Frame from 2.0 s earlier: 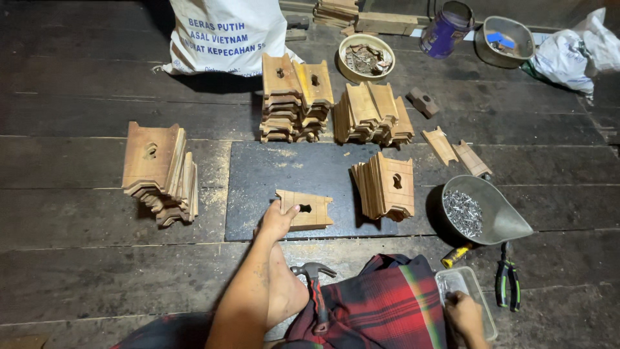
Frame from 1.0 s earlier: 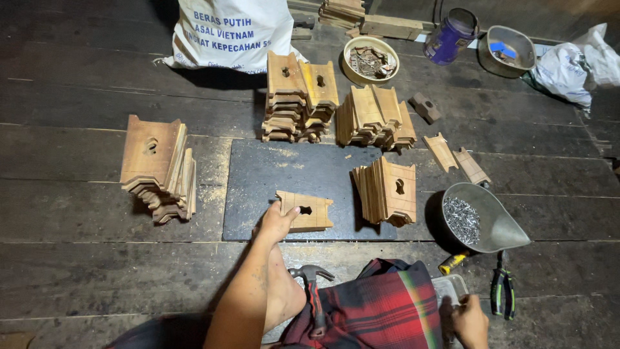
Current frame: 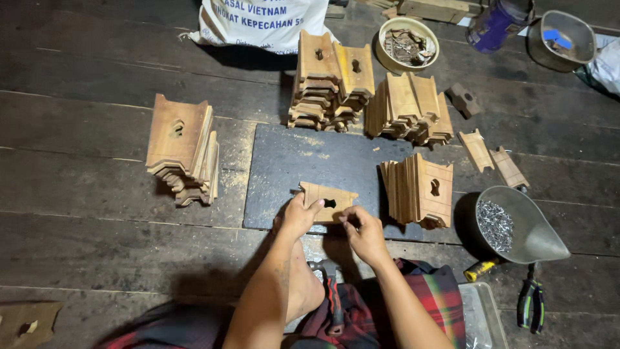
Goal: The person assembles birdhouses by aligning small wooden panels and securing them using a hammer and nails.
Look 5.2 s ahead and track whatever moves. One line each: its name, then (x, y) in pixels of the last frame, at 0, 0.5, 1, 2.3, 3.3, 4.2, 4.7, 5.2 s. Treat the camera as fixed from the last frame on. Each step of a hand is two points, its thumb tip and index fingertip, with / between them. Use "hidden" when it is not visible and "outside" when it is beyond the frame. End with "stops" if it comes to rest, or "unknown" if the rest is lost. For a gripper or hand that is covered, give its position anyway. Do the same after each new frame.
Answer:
claw hammer with red and black handle: (331, 291) (331, 291) (331, 291) (332, 275) (362, 237) (358, 239) (354, 235) (377, 234)
left hand: (318, 200)/(310, 202) (319, 199)/(310, 202) (323, 200)/(313, 201) (330, 218)/(333, 215) (327, 220)/(328, 222) (326, 221)/(329, 216) (329, 225)/(323, 186) (331, 227)/(323, 187)
right hand: (344, 223)/(342, 215) (338, 219)/(343, 206) (331, 220)/(333, 203) (330, 289)/(333, 282) (352, 258)/(370, 229) (350, 260)/(362, 232) (350, 256)/(362, 227) (364, 254)/(376, 236)

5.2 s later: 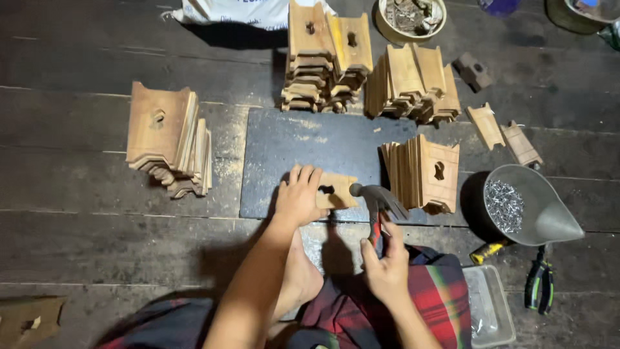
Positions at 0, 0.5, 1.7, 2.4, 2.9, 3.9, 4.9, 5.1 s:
claw hammer with red and black handle: (376, 221) (378, 230) (318, 232) (377, 232) (346, 224) (348, 220) (361, 219) (360, 223)
left hand: (329, 214)/(319, 173) (330, 214)/(324, 173) (321, 181)/(312, 168) (319, 179)/(289, 160) (321, 185)/(297, 178) (321, 187)/(307, 183) (321, 185)/(302, 178) (321, 187)/(300, 182)
right hand: (363, 242)/(375, 223) (370, 254)/(381, 236) (327, 268)/(321, 238) (369, 260)/(381, 230) (353, 249)/(351, 217) (352, 244)/(349, 215) (357, 246)/(358, 220) (356, 246)/(360, 220)

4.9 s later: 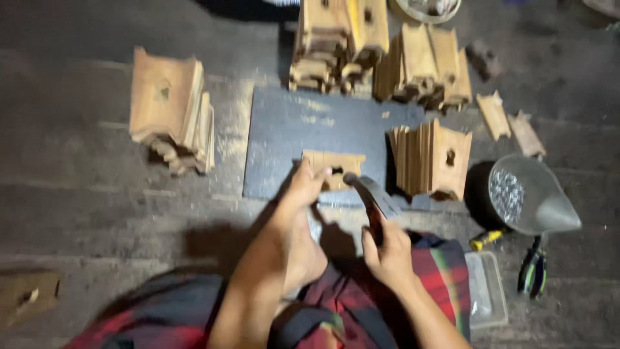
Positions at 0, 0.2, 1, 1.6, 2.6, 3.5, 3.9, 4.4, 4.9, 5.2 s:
claw hammer with red and black handle: (373, 208) (374, 213) (379, 210) (374, 211) (366, 216) (385, 267) (378, 269) stops
partly assembled wooden birdhouse: (333, 172) (338, 180) (339, 175) (339, 175) (342, 180) (378, 196) (366, 205) (351, 191) (347, 188) (366, 191)
left hand: (331, 172)/(310, 164) (331, 175)/(308, 169) (331, 174)/(310, 168) (329, 174)/(316, 171) (329, 178)/(307, 168) (356, 195)/(346, 159) (346, 184)/(330, 198) (328, 182)/(328, 171) (316, 169)/(320, 168) (322, 168)/(327, 140)
right hand: (366, 235)/(370, 209) (366, 235)/(371, 210) (364, 237)/(374, 218) (364, 233)/(374, 212) (357, 236)/(361, 214) (372, 271)/(374, 272) (363, 241)/(375, 189) (352, 182)/(357, 173) (358, 237)/(365, 234) (353, 245)/(358, 234)

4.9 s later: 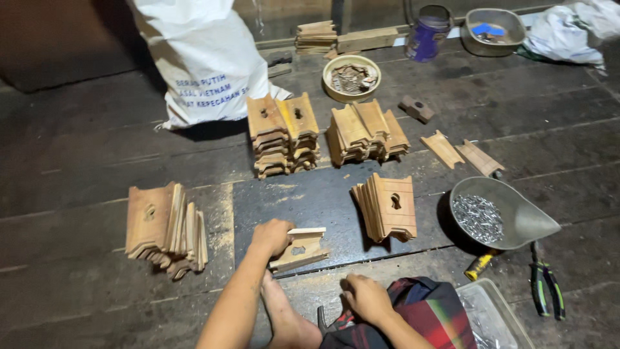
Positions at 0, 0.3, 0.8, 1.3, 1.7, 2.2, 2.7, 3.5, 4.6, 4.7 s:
reddish wooden panel with keyhole cutout: (149, 215) (149, 215) (156, 208) (286, 229) (302, 235) (303, 240) (307, 243) stops
left hand: (287, 238)/(292, 236) (284, 237)/(283, 212) (174, 202)/(142, 195) (298, 222)/(253, 204) (297, 248)/(278, 243) (305, 265)/(306, 222) (311, 266)/(314, 221) stops
right hand: (345, 292)/(351, 288) (343, 301)/(346, 289) (340, 302)/(345, 287) (302, 262)/(306, 234) (318, 234)/(331, 215) (314, 239)/(328, 224) (475, 292)/(484, 292) (468, 328)/(469, 325) (452, 287)/(459, 280) (416, 283)/(422, 279)

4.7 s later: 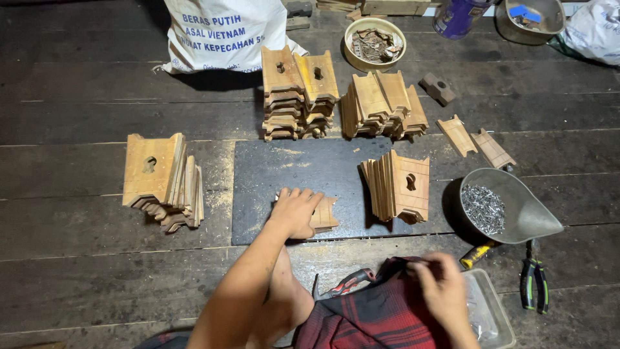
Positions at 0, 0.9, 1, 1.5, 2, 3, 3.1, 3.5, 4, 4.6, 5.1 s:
claw hammer with red and black handle: (340, 288) (340, 288) (340, 288) (340, 288) (340, 288) (341, 294) (343, 295) (355, 250) (350, 243) (348, 239) (367, 234)
left hand: (312, 232)/(322, 194) (314, 230)/(323, 192) (314, 230)/(323, 192) (315, 229)/(323, 191) (316, 230)/(322, 192) (316, 230)/(322, 191) (317, 230)/(322, 191) (318, 230)/(322, 192) (324, 230)/(322, 193) (318, 231)/(323, 194) (317, 229)/(323, 193)
right hand: (417, 265)/(423, 261) (337, 218)/(338, 214) (336, 217)/(337, 213) (332, 218)/(332, 218) (332, 222)/(333, 224) (335, 296)/(327, 285) (335, 292)/(331, 283) (349, 267)/(356, 240) (344, 256)/(355, 234) (350, 258)/(356, 227) (355, 254)/(360, 242)

